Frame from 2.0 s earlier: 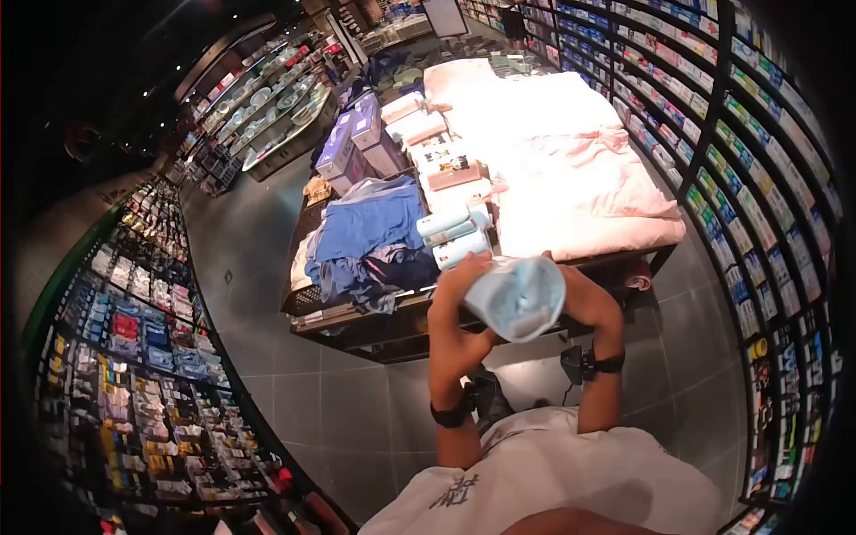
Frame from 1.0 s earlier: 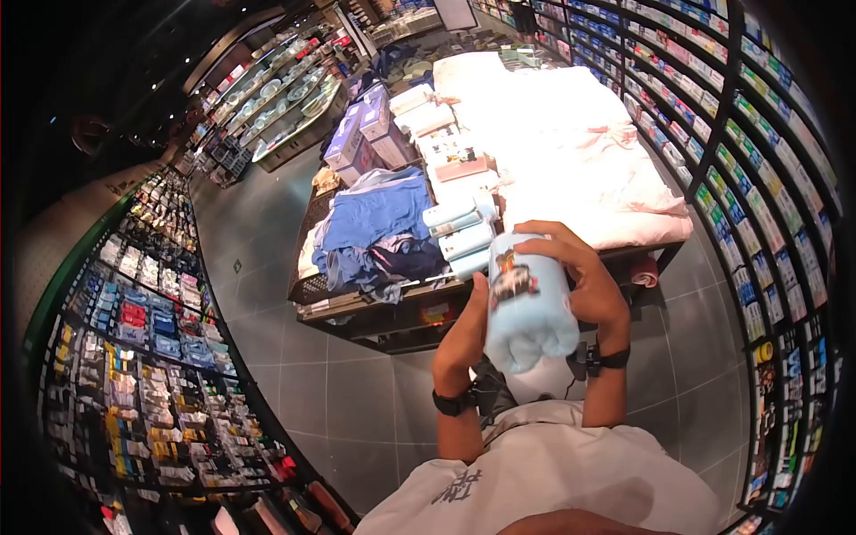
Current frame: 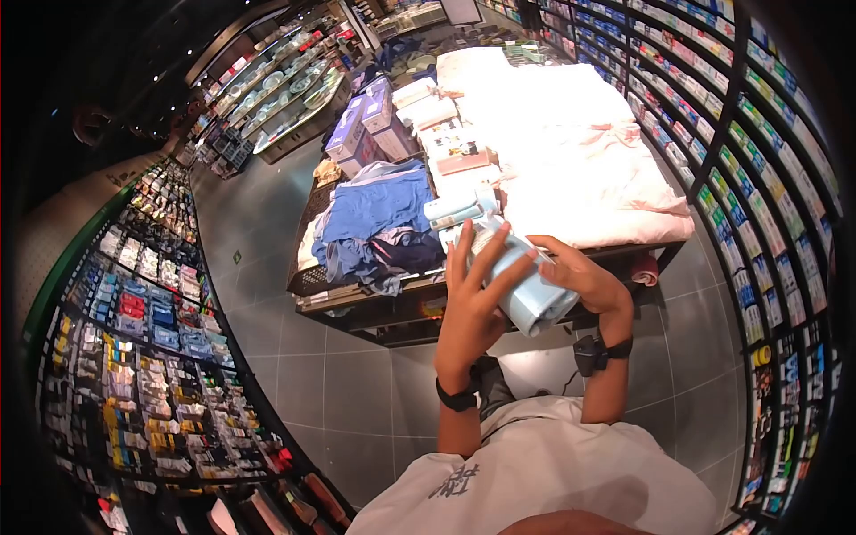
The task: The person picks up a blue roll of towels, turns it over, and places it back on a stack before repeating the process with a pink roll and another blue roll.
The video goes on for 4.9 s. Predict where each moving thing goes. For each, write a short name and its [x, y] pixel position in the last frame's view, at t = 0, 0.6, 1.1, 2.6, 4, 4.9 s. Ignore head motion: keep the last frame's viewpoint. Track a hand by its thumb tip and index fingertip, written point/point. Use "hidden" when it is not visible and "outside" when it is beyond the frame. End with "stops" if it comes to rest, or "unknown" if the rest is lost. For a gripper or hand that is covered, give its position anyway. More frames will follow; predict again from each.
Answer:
light blue towel roll with cartoon wrapper: [524, 281] [512, 276] [534, 283] [473, 194] [443, 177] [494, 187]
left hand: [501, 301]/[526, 251] [500, 292]/[501, 287] [492, 279]/[518, 263] [444, 199]/[460, 212] [432, 194]/[433, 154] [470, 188]/[516, 208]
right hand: [540, 266]/[522, 242] [540, 316]/[524, 247] [547, 284]/[529, 251] [486, 222]/[492, 174] [460, 145]/[443, 158] [515, 209]/[504, 160]

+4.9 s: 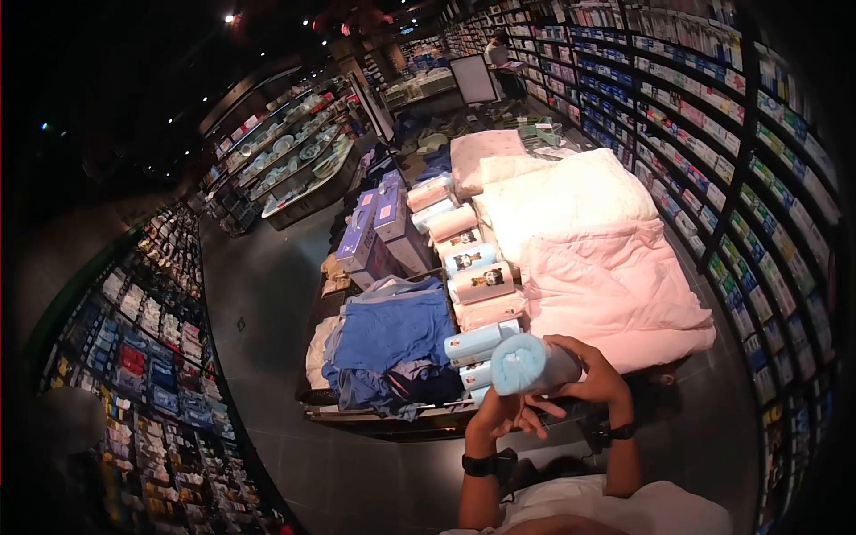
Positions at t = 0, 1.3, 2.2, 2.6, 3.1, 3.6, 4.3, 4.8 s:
light blue towel roll with cartoon wrapper: [532, 365] [589, 404] [532, 394] [478, 436] [437, 415] [462, 470] [433, 475] [438, 481]
left hand: [506, 364]/[553, 383] [573, 431]/[599, 391] [486, 418]/[509, 391] [456, 447]/[428, 397] [461, 465]/[385, 424] [424, 459]/[438, 425] [390, 475]/[416, 433] [444, 517]/[376, 451]
right hand: [554, 394]/[546, 337] [617, 380]/[585, 366] [561, 430]/[542, 365] [484, 443]/[456, 398] [486, 398]/[469, 389] [514, 510]/[504, 459] [489, 521]/[479, 472] [490, 494]/[479, 432]

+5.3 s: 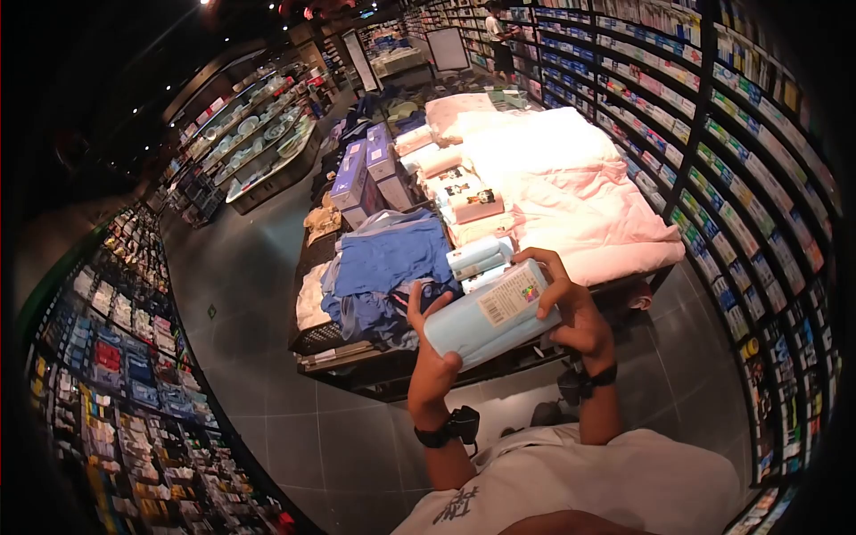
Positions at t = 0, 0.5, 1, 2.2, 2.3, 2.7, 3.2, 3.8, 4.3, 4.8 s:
light blue towel roll with cartoon wrapper: [492, 316] [496, 324] [485, 338] [474, 341] [478, 341] [503, 330] [559, 270] [601, 246] [576, 206] [577, 224]
left hand: [462, 356]/[418, 289] [501, 360]/[422, 290] [388, 416]/[353, 321] [402, 360]/[400, 318] [384, 356]/[405, 317] [486, 347]/[452, 312] [529, 277]/[481, 237] [606, 264]/[575, 220] [540, 209]/[511, 193] [558, 237]/[522, 203]
right hand: [547, 339]/[534, 295] [536, 285]/[510, 281] [540, 335]/[505, 282] [519, 329]/[506, 290] [519, 335]/[507, 293] [559, 288]/[521, 271] [601, 280]/[576, 244] [626, 207]/[589, 223] [623, 243]/[612, 220] [603, 191]/[582, 185]

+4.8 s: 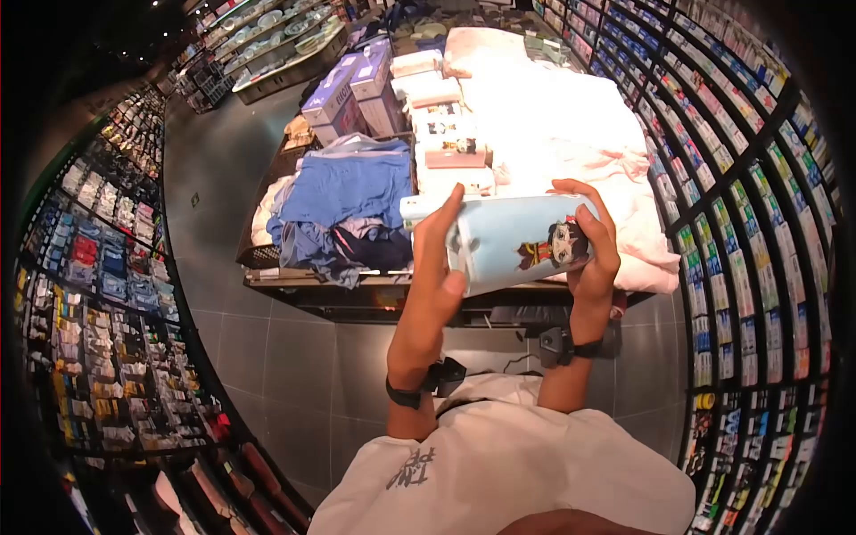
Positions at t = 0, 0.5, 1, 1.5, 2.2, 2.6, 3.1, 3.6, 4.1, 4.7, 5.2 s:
light blue towel roll with cartoon wrapper: [522, 242] [492, 294] [487, 297] [475, 266] [438, 185] [442, 192] [448, 208] stops
light blue towel roll with cartoon wrapper: [425, 210] [425, 210] [425, 210] [425, 210] [425, 210] [425, 210] [438, 227] [436, 225] [447, 219] [471, 286] [363, 452]
left hand: [458, 272]/[446, 191] [506, 334]/[470, 273] [465, 356]/[409, 245] [473, 305]/[433, 236] [373, 179]/[405, 201] [416, 185]/[402, 212] [408, 198]/[409, 221] [414, 205]/[401, 224] [427, 219]/[419, 199] [446, 283]/[429, 260] [341, 469]/[305, 407]
right hand: [586, 207]/[561, 184] [551, 220]/[489, 228] [581, 319]/[569, 251] [515, 261]/[507, 215] [470, 176]/[468, 206] [450, 184]/[461, 206] [444, 223]/[465, 223] [441, 221]/[465, 221] [480, 192]/[464, 196] [540, 244]/[495, 231] [436, 478]/[400, 411]

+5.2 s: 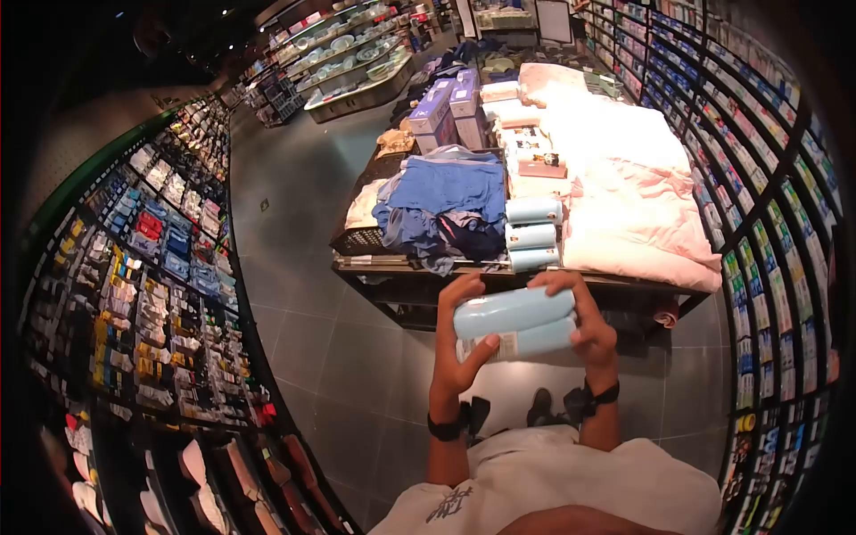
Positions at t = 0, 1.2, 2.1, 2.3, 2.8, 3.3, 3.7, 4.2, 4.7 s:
light blue towel roll with cartoon wrapper: [515, 324] [496, 452] [644, 314] [640, 294] [556, 233] [489, 190] [475, 182] [489, 190] [498, 192]
left hand: [498, 335]/[474, 280] [457, 391]/[489, 393] [623, 282]/[616, 284] [607, 254]/[621, 282] [542, 236]/[534, 203] [459, 165]/[472, 172] [459, 171]/[475, 187] [468, 170]/[477, 151] [474, 173]/[495, 180]
right hand: [577, 336]/[546, 288] [544, 476]/[526, 451] [687, 305]/[667, 295] [685, 280]/[661, 274] [590, 211]/[563, 220] [521, 165]/[503, 175] [493, 150]/[487, 160] [522, 179]/[497, 187] [516, 180]/[511, 169]

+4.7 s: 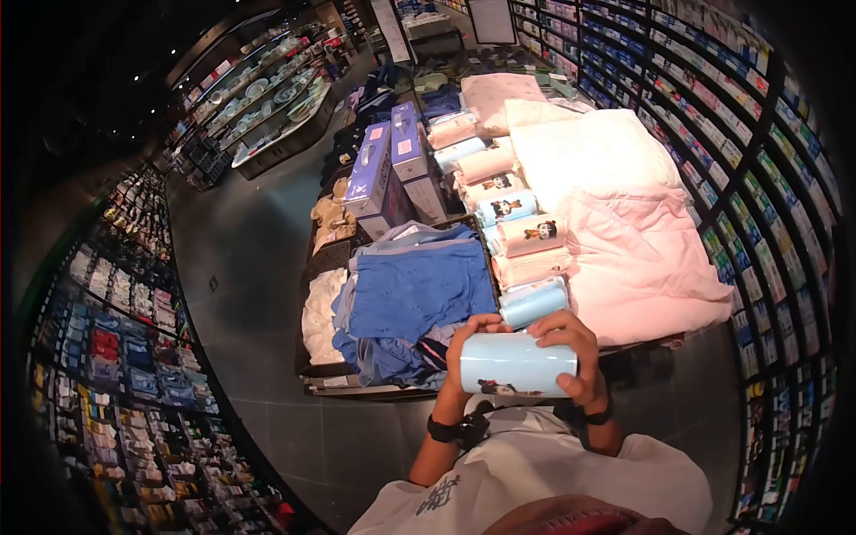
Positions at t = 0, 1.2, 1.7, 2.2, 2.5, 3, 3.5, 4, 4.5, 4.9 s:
light blue towel roll with cartoon wrapper: [519, 365] outside outside outside outside [606, 524] [657, 459] [632, 417] [621, 410] [639, 422]
left hand: [469, 320]/[499, 316] [579, 526]/[592, 503] outside outside outside [577, 497]/[593, 488] [642, 465]/[632, 429] [590, 414]/[602, 396] [610, 455]/[609, 385] [571, 391]/[607, 375]
right hand: [558, 378]/[542, 343] [688, 513]/[649, 510] outside outside [630, 526]/outside [662, 507]/[635, 488] [705, 418]/[657, 418] [675, 442]/[659, 390] [647, 376]/[624, 368] [667, 443]/[670, 411]

